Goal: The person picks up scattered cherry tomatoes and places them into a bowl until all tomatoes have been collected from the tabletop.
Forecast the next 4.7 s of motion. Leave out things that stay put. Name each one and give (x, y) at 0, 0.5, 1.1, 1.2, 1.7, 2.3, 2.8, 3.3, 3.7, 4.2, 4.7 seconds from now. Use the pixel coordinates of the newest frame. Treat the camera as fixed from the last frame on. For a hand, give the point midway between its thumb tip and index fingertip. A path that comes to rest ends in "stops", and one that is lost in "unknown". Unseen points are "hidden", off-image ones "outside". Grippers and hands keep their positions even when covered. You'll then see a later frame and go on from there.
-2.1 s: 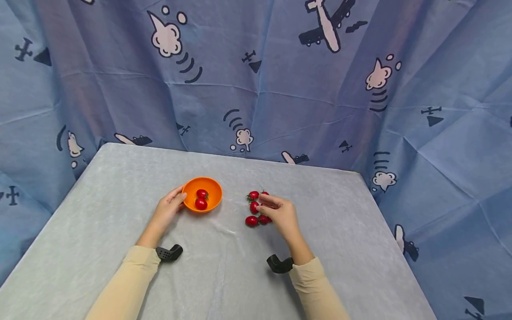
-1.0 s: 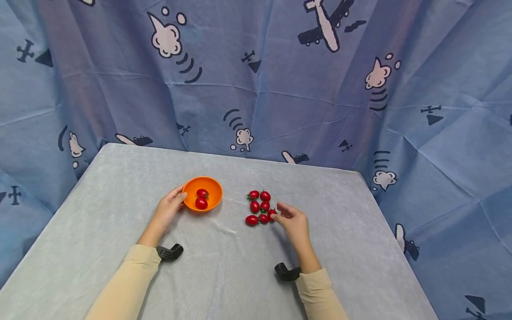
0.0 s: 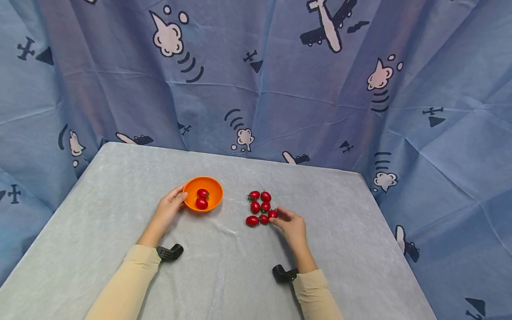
red cherry tomato: (273, 214) (273, 214) (272, 214) (272, 214) (272, 214) (271, 214) (271, 213) (270, 210) (265, 206) (255, 203) (246, 201)
right hand: (282, 212) (281, 212) (281, 212) (281, 212) (280, 212) (280, 212) (280, 210) (279, 207) (274, 203) (263, 199) (254, 198)

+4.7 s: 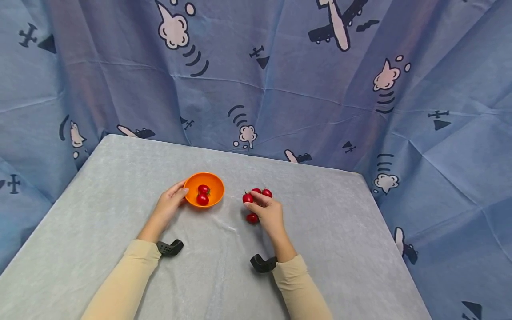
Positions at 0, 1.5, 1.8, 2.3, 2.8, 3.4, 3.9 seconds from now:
red cherry tomato: (248, 199) (221, 182) (216, 181) (214, 183) (211, 187) (210, 189) (210, 191)
right hand: (256, 196) (229, 180) (224, 179) (221, 181) (218, 185) (217, 187) (216, 189)

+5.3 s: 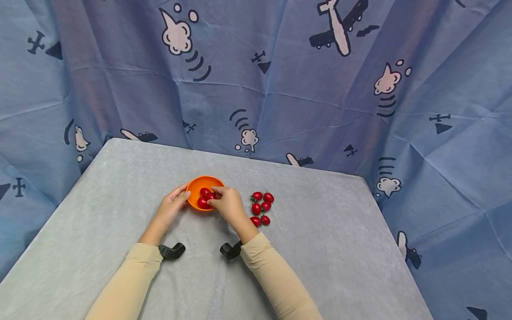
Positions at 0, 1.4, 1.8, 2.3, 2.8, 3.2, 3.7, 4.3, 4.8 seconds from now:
right hand: (218, 194) (251, 203) (262, 207) (269, 207) (277, 208) (277, 211) (276, 213) (274, 216) (273, 217)

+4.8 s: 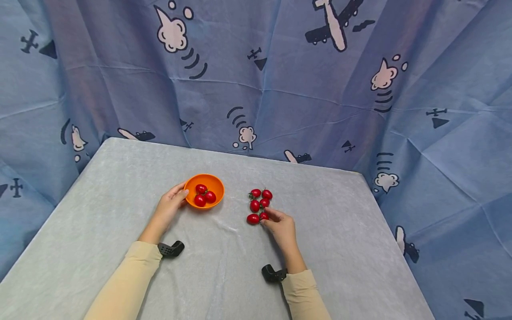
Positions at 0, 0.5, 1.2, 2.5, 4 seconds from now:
red cherry tomato: (264, 217) (264, 216) (267, 211) (237, 195) (205, 190)
right hand: (272, 214) (271, 214) (276, 209) (244, 193) (214, 187)

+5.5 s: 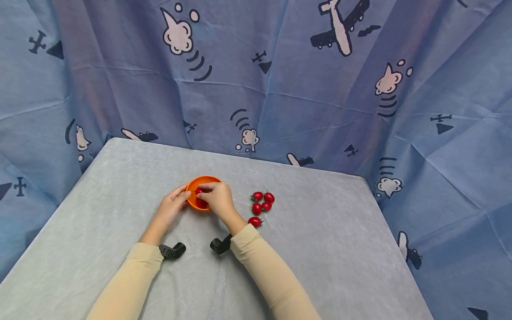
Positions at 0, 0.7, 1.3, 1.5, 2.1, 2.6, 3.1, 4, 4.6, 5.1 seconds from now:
right hand: (207, 190) (207, 191) (220, 191) (226, 192) (242, 199) (254, 204) (264, 208) (270, 214) stops

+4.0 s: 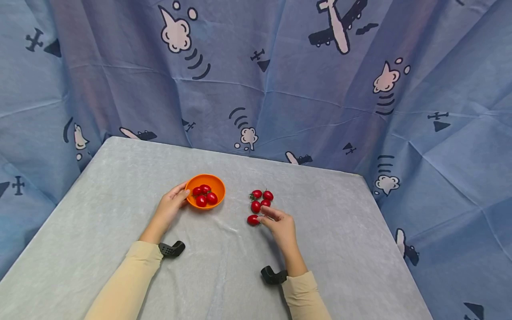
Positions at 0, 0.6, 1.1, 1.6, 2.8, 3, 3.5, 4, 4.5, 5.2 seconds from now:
red cherry tomato: (253, 220) (253, 220) (253, 220) (253, 220) (251, 220) (251, 219) (250, 218) (248, 214) (244, 210) (238, 204)
right hand: (268, 212) (266, 215) (266, 215) (264, 216) (259, 218) (259, 218) (258, 216) (255, 213) (252, 208) (245, 202)

